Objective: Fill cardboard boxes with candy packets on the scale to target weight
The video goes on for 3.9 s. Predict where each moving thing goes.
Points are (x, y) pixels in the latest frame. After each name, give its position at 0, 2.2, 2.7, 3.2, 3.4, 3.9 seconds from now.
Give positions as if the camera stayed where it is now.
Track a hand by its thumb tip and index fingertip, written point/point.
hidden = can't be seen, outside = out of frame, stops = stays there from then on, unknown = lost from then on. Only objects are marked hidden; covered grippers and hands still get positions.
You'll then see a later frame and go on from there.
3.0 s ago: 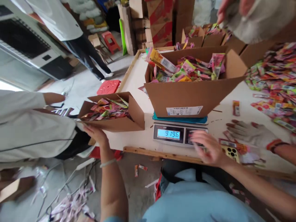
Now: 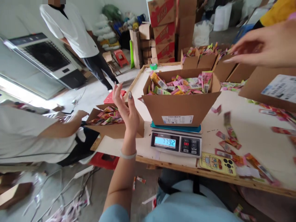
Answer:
open cardboard box of candy: (180, 100) (139, 104) (118, 122) (110, 124) stops
right hand: (221, 54)/(223, 58) (160, 86)/(162, 88) (132, 107)/(134, 102) (209, 133)/(223, 120) (200, 120)/(212, 106) (199, 113)/(197, 112)

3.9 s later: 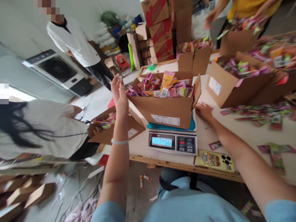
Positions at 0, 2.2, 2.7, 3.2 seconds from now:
left hand: (121, 83)/(119, 75) (122, 84)/(126, 75) (119, 82)/(126, 74) (120, 90)/(124, 81)

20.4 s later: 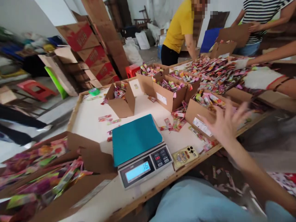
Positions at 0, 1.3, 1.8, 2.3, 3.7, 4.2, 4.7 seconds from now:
open cardboard box of candy: (208, 117) (138, 119) (129, 125) stops
handful of candy packets: hidden (173, 133) (173, 133) (178, 125) (175, 83) (122, 111) (122, 111)
right hand: (196, 120)/(204, 114) (150, 120)/(160, 117) (187, 150)/(186, 136) (170, 128)/(172, 121) (162, 83)/(169, 81) (162, 87)/(157, 84) (175, 118)/(180, 117)

